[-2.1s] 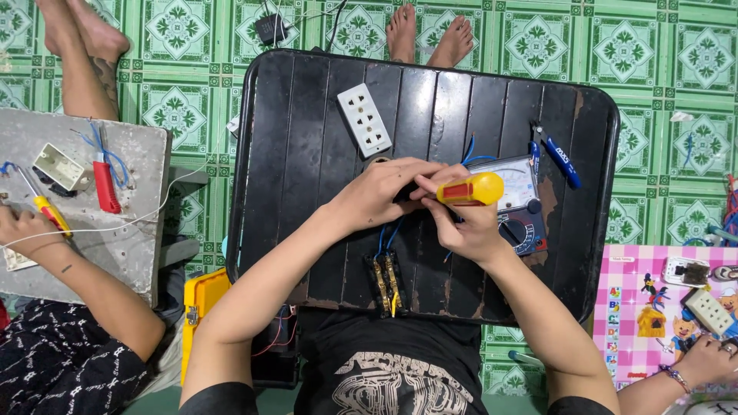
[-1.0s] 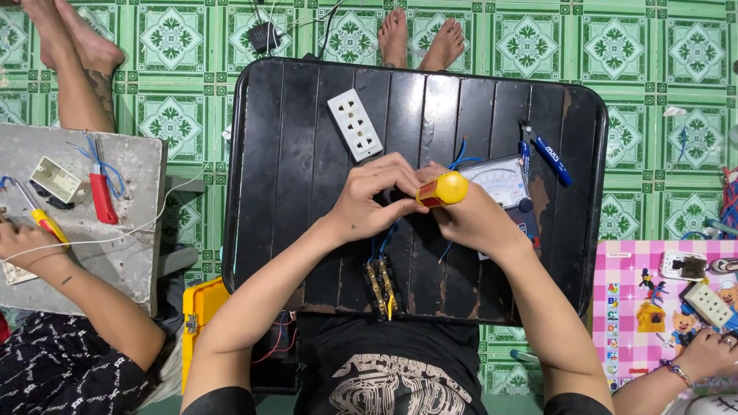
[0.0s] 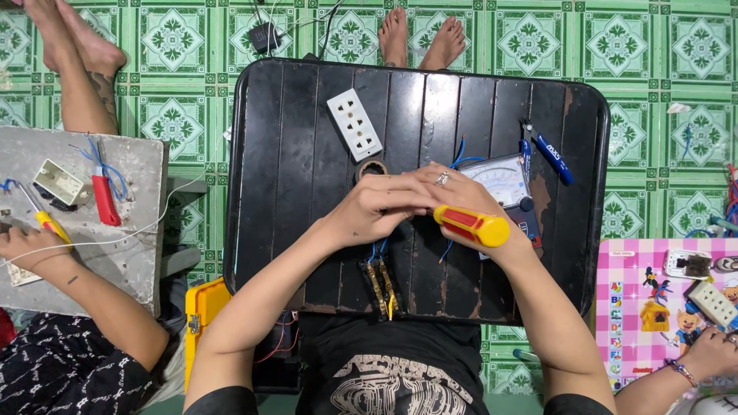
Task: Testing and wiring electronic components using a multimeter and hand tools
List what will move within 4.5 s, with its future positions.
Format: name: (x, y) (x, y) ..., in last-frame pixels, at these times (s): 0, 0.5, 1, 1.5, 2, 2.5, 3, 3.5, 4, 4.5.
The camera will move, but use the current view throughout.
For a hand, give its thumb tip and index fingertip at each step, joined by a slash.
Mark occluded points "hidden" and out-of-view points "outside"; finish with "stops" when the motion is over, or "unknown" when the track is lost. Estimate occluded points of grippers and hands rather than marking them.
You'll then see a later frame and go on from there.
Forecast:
yellow and red screwdriver handle: (473, 226) (440, 179) (414, 177) (413, 182) (383, 137) (417, 161) (425, 188) (413, 168) (423, 171) (405, 158)
left hand: (425, 202)/(440, 206) (414, 193)/(427, 194) (411, 195)/(421, 190) (421, 201)/(403, 197) (406, 174)/(402, 171) (417, 175)/(412, 176) (417, 190)/(415, 177) (417, 189)/(419, 183) (416, 184)/(419, 178) (414, 177)/(418, 177)
right hand: (426, 216)/(407, 189) (438, 201)/(425, 200) (436, 196)/(418, 192) (433, 193)/(414, 191) (431, 193)/(405, 181) (433, 194)/(414, 187) (431, 194)/(413, 191) (430, 196)/(415, 192) (432, 197)/(417, 192) (434, 188)/(410, 182)

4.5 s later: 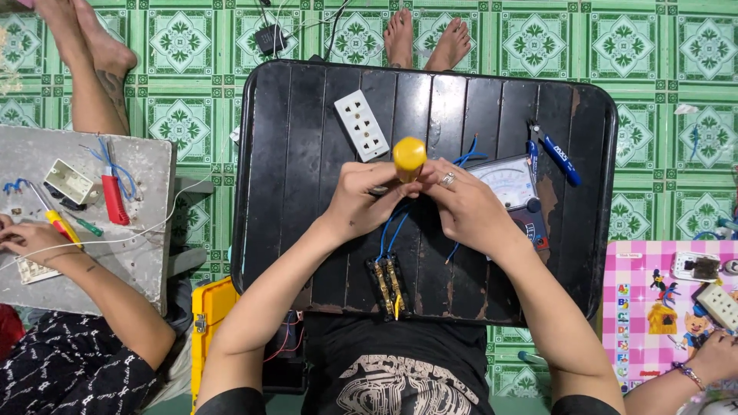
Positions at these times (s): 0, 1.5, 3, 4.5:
yellow and red screwdriver handle: (409, 158) (558, 133) (450, 244) (477, 217)
metal screwdriver shaft: hidden (458, 174) (546, 183) hidden
small black circuit breaker: hidden (435, 166) (429, 186) (449, 173)
left hand: (418, 176)/(422, 177) (399, 211)/(411, 178) (407, 189)/(414, 160) (442, 211)/(442, 174)
right hand: (439, 188)/(414, 182) (442, 178)/(451, 164) (466, 175)/(456, 163) (472, 185)/(471, 171)

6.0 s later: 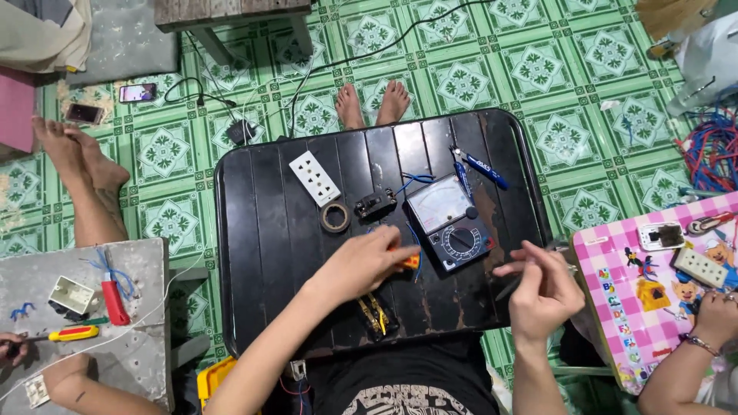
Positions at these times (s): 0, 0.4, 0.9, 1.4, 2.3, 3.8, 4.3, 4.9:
yellow and red screwdriver handle: (406, 261) (390, 267) stops
metal screwdriver shaft: (521, 278) (512, 291) (508, 232) (513, 247) (463, 268) (473, 217) (457, 218) (445, 220)
analog multimeter: (450, 222) (450, 222) (450, 222) (466, 222) (381, 213) (402, 209) stops
black knife switch with brass contacts: (376, 315) (359, 286) (338, 249) (321, 252) stops
left hand: (400, 264)/(414, 245) (399, 339)/(417, 284) (343, 288)/(361, 269) (428, 284)/(420, 249) (370, 242)/(365, 184) (401, 226)/(409, 193) (408, 222)/(413, 202) (417, 212)/(417, 211)
right hand: (530, 256)/(524, 243) (531, 266)/(524, 252) (452, 259)/(488, 220) (461, 262)/(495, 228) (473, 278)/(465, 220) (425, 207)/(435, 189) (421, 207)/(425, 212) (414, 210)/(420, 215)

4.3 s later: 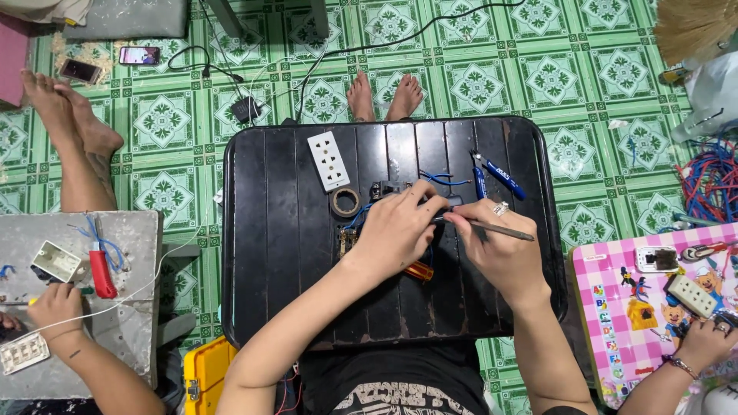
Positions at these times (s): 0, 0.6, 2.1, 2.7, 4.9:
yellow and red screwdriver handle: (417, 270) (417, 270) (417, 270) (499, 270) (540, 286)
metal screwdriver shaft: (489, 227) (476, 227) (479, 239) (471, 231) (480, 237)
left hand: (431, 226)/(439, 206) (445, 217)/(445, 216) (452, 210)/(456, 213) stops
right hand: (452, 212)/(455, 217) (447, 214)/(450, 220) (447, 259)/(465, 251) (501, 276)/(513, 260) (550, 329)/(561, 287)

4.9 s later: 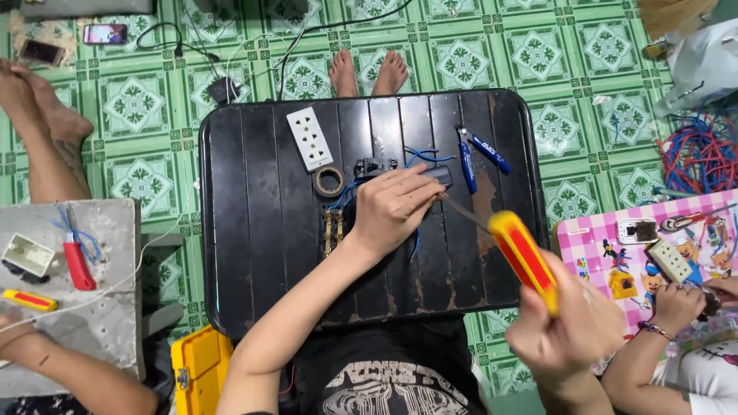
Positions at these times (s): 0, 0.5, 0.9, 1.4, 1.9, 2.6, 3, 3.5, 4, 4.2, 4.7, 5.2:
yellow and red screwdriver handle: (525, 259) (535, 259) (558, 301) (464, 238) (435, 244) stops
metal screwdriver shaft: (466, 213) (468, 211) (472, 204) (465, 203) (467, 212) (447, 176) (438, 151) (439, 138) (452, 150) (453, 156) (470, 167) (463, 187)
analog multimeter: (417, 188) (419, 185) (417, 185) (415, 187) (415, 187) (412, 191) (411, 193) (406, 190) (403, 197) (405, 197) (408, 192) (409, 192)
left hand: (435, 192)/(439, 187) (433, 190)/(439, 186) (434, 189)/(438, 185) (436, 184)/(438, 182) (435, 185)/(436, 186) (442, 201)/(434, 179) (436, 204)/(428, 177) (427, 191)/(431, 176) (403, 194)/(410, 181) stops
right hand: (533, 301)/(543, 260) (561, 282)/(550, 264) (574, 309)/(554, 288) (470, 248)/(474, 236) (464, 238)/(493, 201) (458, 157)/(450, 150) (439, 128)/(433, 127) (435, 121)/(430, 120) (454, 130)/(450, 124) (447, 137)/(444, 133) (480, 158)/(473, 150) (464, 175)/(461, 172)

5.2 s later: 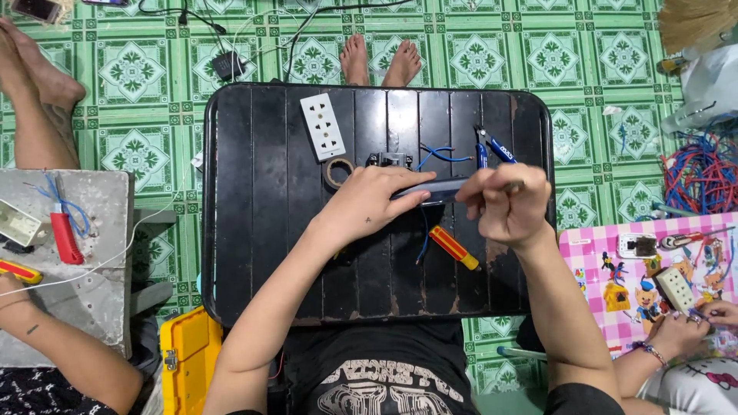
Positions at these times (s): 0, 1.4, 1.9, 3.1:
yellow and red screwdriver handle: (453, 247) (453, 247) (453, 247) (582, 331)
metal screwdriver shaft: (490, 193) (490, 203) (492, 212) (497, 226)
analog multimeter: (427, 190) (434, 199) (441, 181) (446, 181)
left hand: (423, 193)/(431, 177) (446, 202)/(468, 183) (452, 184)/(465, 178) (451, 190)/(458, 184)
right hand: (494, 180)/(488, 176) (487, 199)/(472, 197) (459, 240)/(471, 222) (548, 307)/(575, 299)

